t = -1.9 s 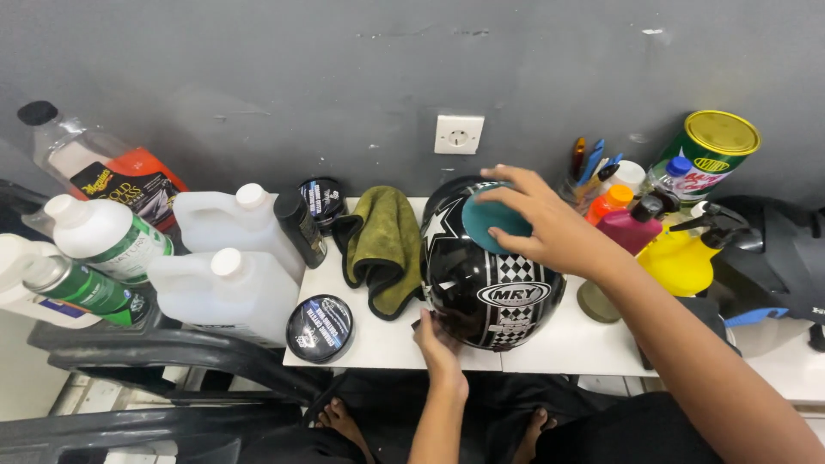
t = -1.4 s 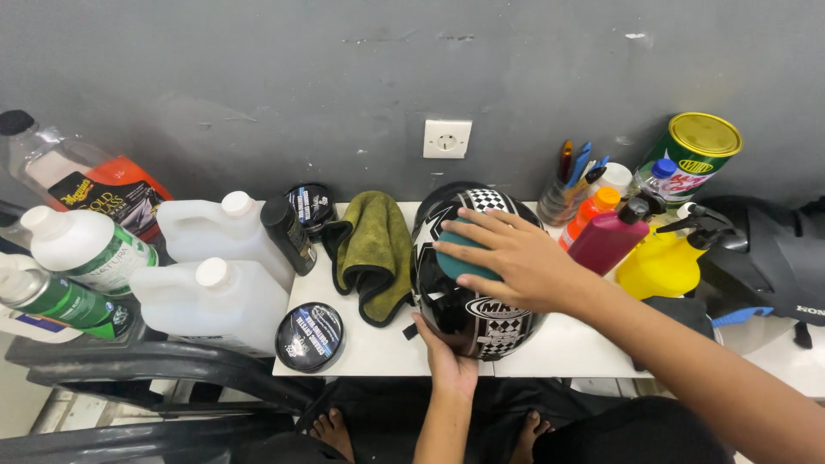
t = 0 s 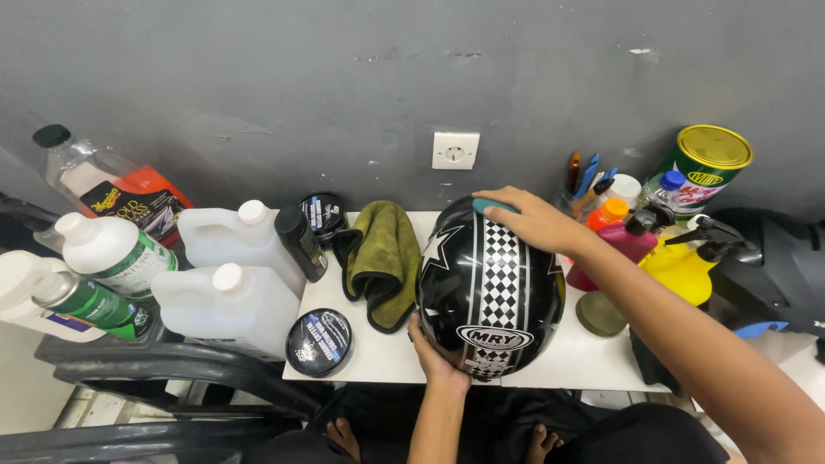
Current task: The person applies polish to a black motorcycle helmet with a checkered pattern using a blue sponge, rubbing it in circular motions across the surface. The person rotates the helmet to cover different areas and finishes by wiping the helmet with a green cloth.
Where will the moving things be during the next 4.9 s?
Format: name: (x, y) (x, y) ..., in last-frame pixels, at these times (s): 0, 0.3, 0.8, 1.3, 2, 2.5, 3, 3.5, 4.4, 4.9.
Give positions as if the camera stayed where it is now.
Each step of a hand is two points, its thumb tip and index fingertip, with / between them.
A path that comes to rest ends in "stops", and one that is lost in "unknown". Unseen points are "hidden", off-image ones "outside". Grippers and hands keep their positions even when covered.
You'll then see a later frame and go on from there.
round blue sponge: (495, 208) (469, 283) (482, 248) (497, 215) (500, 252) (518, 246) (515, 242) (478, 258) (477, 249) (492, 229)
left hand: (414, 309)/(443, 308) (418, 310)/(450, 307) (415, 321)/(446, 311) (413, 322)/(440, 312) (409, 322)/(438, 313) (409, 316)/(436, 315) (407, 317)/(434, 310) stops
right hand: (489, 210)/(474, 198) (463, 311)/(440, 284) (472, 257)/(450, 234) (490, 214)/(480, 198) (492, 268)/(472, 240) (513, 262)/(494, 227) (509, 252)/(490, 218) (472, 284)/(446, 255) (471, 266)/(448, 229) (488, 234)/(474, 201)

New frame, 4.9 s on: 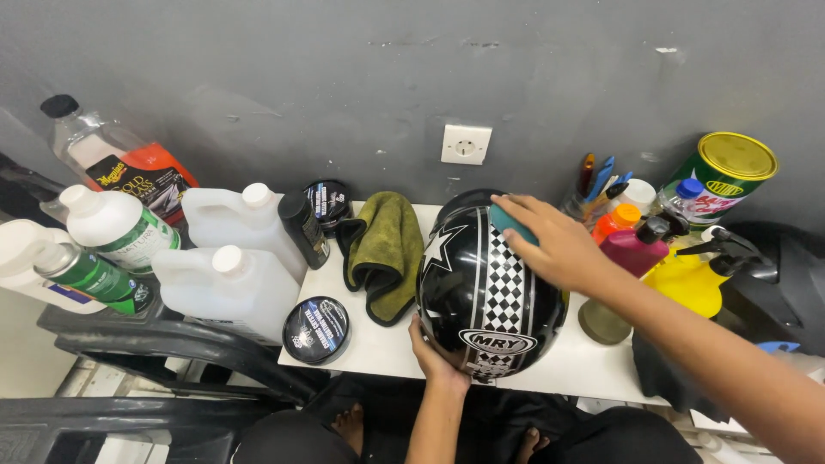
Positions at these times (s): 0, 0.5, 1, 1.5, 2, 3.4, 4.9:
round blue sponge: (512, 224) (512, 243) (514, 237) (508, 250) (493, 276) (502, 227) (471, 336)
left hand: (417, 315)/(447, 306) (414, 307)/(441, 306) (413, 298)/(438, 304) (412, 301)/(432, 312) (411, 302)/(433, 309) (412, 304)/(440, 303) (415, 310)/(451, 290)
right hand: (507, 230)/(494, 195) (506, 260)/(487, 220) (509, 252)/(494, 212) (500, 272)/(481, 228) (485, 308)/(461, 265) (500, 235)/(482, 204) (465, 377)/(427, 349)

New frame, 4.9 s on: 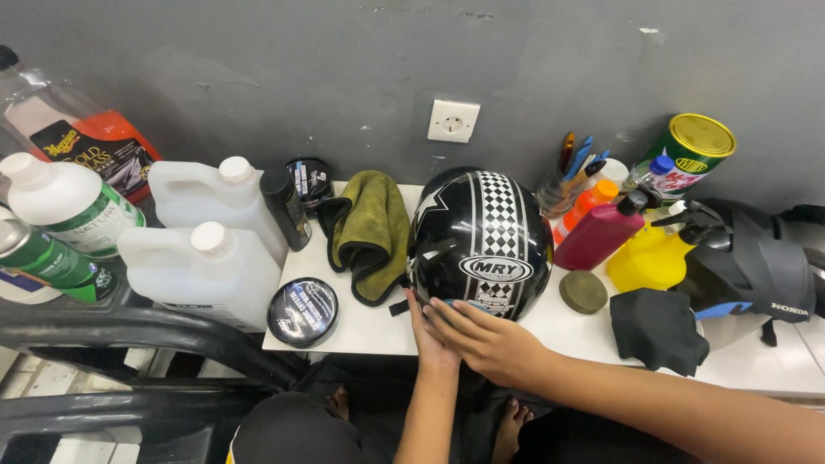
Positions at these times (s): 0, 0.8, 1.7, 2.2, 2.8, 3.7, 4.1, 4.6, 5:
black checkered motorcycle helmet: (481, 247) (480, 254) (483, 258) (486, 259) (490, 268) (490, 267) (485, 264) (476, 264) (472, 265)
round blue sponge: (467, 309) (527, 224) (513, 328) (525, 323) (528, 293) (555, 221) (557, 214) (563, 223) (533, 259)
left hand: (406, 289)/(440, 268) (408, 278)/(435, 268) (413, 280)/(437, 271) (417, 277)/(442, 270) (407, 274)/(440, 271) (430, 327)/(454, 285) (409, 307)/(434, 284) (399, 298)/(426, 278) (405, 294)/(429, 275)
right hand: (462, 351)/(424, 324) (525, 234)/(514, 194) (502, 340)/(529, 310) (513, 332)/(540, 300) (507, 321)/(502, 275) (552, 228)/(549, 186) (559, 223)/(548, 187) (566, 229)/(560, 196) (520, 270)/(527, 221)

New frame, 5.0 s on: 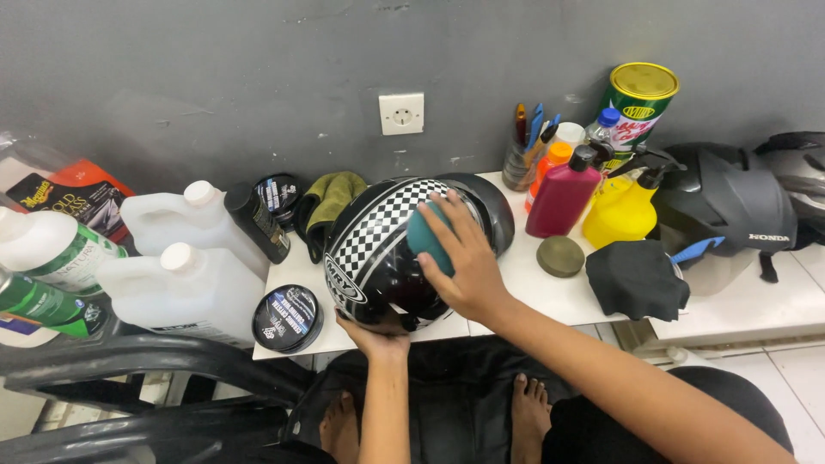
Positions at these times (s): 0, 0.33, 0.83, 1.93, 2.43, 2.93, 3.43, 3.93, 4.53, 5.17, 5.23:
black checkered motorcycle helmet: (406, 255) (405, 249) (412, 243) (410, 244) (409, 246) (409, 236) (407, 231) (403, 226) (404, 230) (397, 228) (397, 229)
round blue sponge: (433, 237) (467, 207) (422, 239) (451, 225) (434, 235) (374, 284) (373, 290) (367, 290) (384, 253) (399, 256) (399, 258)
left hand: (341, 294)/(367, 271) (340, 297)/(361, 274) (335, 287)/(364, 266) (330, 289)/(366, 271) (326, 287)/(363, 274) (330, 289)/(366, 280) (325, 277)/(365, 261) (330, 278)/(362, 289) (324, 277)/(362, 252) (314, 278)/(358, 255) (313, 278)/(357, 255)
right hand: (422, 250)/(422, 203) (467, 214)/(468, 180) (417, 246)/(413, 210) (433, 231)/(459, 191) (422, 248)/(419, 213) (367, 307)/(357, 289) (372, 311)/(362, 305) (368, 309)/(362, 304) (379, 273)/(361, 256) (397, 279)/(378, 263) (396, 275)/(379, 257)

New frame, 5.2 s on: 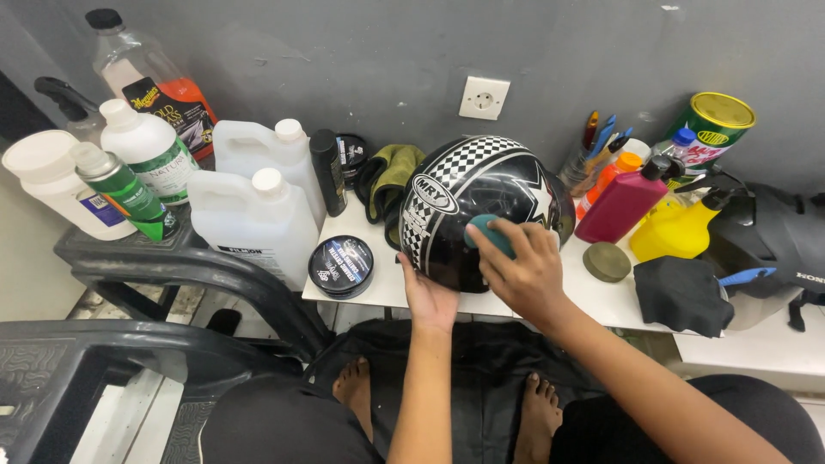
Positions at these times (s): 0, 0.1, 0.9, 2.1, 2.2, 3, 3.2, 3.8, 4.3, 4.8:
black checkered motorcycle helmet: (480, 213) (480, 213) (472, 216) (462, 220) (463, 221) (461, 218) (462, 217) (458, 216) stops
round blue sponge: (490, 236) (489, 238) (488, 258) (543, 254) (535, 254) (544, 255) (495, 267) (533, 262) (524, 262) (508, 270)
left hand: (396, 243)/(430, 232) (396, 242)/(430, 232) (392, 248)/(429, 231) (384, 255)/(413, 236) (384, 255)/(413, 236) (386, 256)/(412, 235) (388, 257)/(413, 235) (383, 256)/(410, 233) stops
right hand: (481, 258)/(469, 238) (481, 254)/(471, 233) (477, 267)/(470, 247) (536, 250)/(541, 234) (533, 250)/(538, 232) (542, 249)/(549, 236) (486, 264)/(491, 245) (524, 257)/(532, 241) (522, 257)/(523, 242) (503, 268)/(502, 258)

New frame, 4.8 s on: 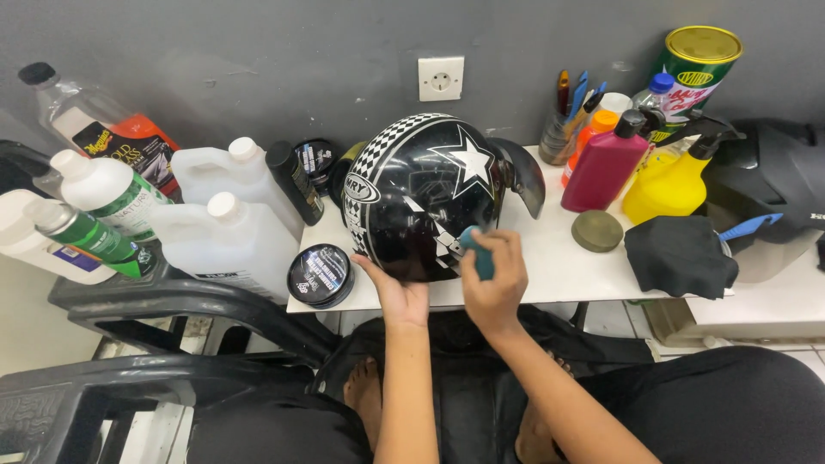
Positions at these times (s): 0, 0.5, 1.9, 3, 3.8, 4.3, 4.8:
black checkered motorcycle helmet: (425, 197) (427, 198) (424, 198) (421, 200) (424, 209) (421, 214) (418, 219)
round blue sponge: (478, 251) (503, 235) (473, 280) (469, 175) (377, 241) (432, 173) (466, 163)
left hand: (351, 251)/(387, 226) (352, 251)/(387, 225) (353, 251)/(382, 229) (352, 259)/(382, 235) (352, 263)/(386, 239) (348, 268)/(383, 247) (339, 267)/(374, 250)
right hand: (474, 249)/(470, 240) (499, 231)/(499, 224) (472, 277)/(473, 272) (464, 171)/(461, 160) (371, 261)/(365, 254) (424, 173)/(410, 163) (459, 167)/(450, 150)

